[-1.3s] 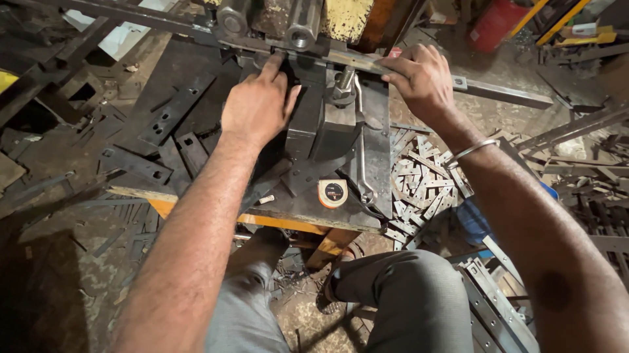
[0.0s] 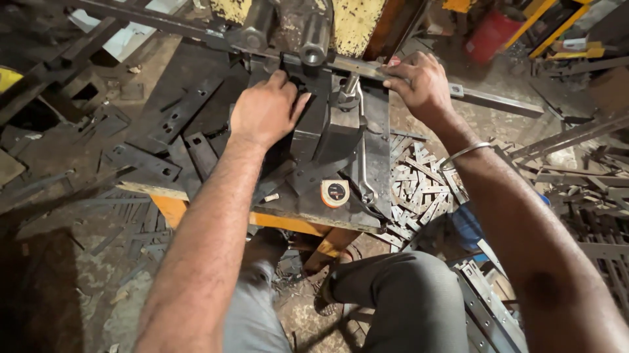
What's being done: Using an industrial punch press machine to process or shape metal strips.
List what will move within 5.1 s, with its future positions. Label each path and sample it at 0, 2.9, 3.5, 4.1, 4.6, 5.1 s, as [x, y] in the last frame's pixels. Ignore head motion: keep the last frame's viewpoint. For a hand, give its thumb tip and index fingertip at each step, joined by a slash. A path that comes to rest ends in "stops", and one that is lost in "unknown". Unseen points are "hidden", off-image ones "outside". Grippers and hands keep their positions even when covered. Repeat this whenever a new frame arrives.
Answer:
flat metal strip with holes: hidden hidden [455, 248] [439, 107] [400, 70] [380, 62]
right hand: [384, 83]/[384, 68] [525, 306]/[531, 300] [460, 268]/[476, 242] [453, 131]/[463, 123] [403, 83]/[412, 72] [383, 73]/[393, 59]

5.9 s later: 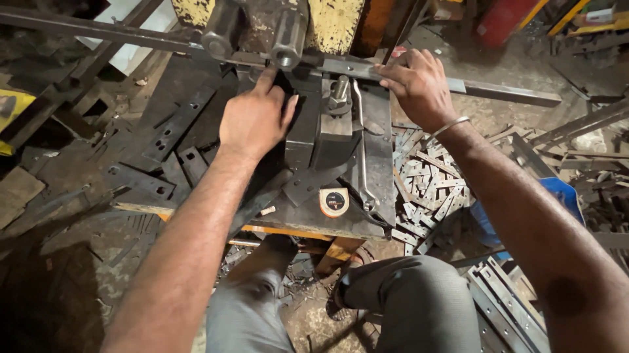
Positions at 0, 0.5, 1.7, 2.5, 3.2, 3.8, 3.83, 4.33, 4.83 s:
flat metal strip with holes: [378, 74] [370, 71] [420, 104] [386, 77] [365, 72] [364, 71] [364, 70] [368, 71] [373, 71]
right hand: [381, 82]/[379, 68] [376, 79]/[375, 68] [444, 116]/[447, 103] [387, 94]/[393, 72] [368, 84]/[373, 67] [366, 80]/[371, 70] [366, 80]/[371, 69] [372, 81]/[373, 70] [371, 83]/[372, 66]

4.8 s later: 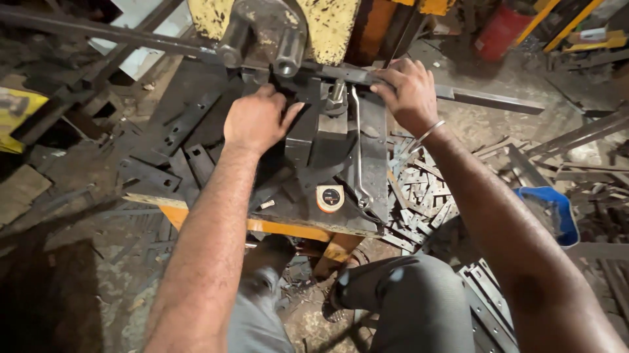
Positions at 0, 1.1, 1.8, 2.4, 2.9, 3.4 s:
flat metal strip with holes: hidden [627, 204] [428, 261] [394, 175] [395, 99] [369, 82]
right hand: [373, 90]/[375, 75] [539, 262]/[536, 248] [410, 286]/[401, 274] [425, 189]/[430, 166] [410, 117]/[417, 103] [368, 91]/[379, 74]

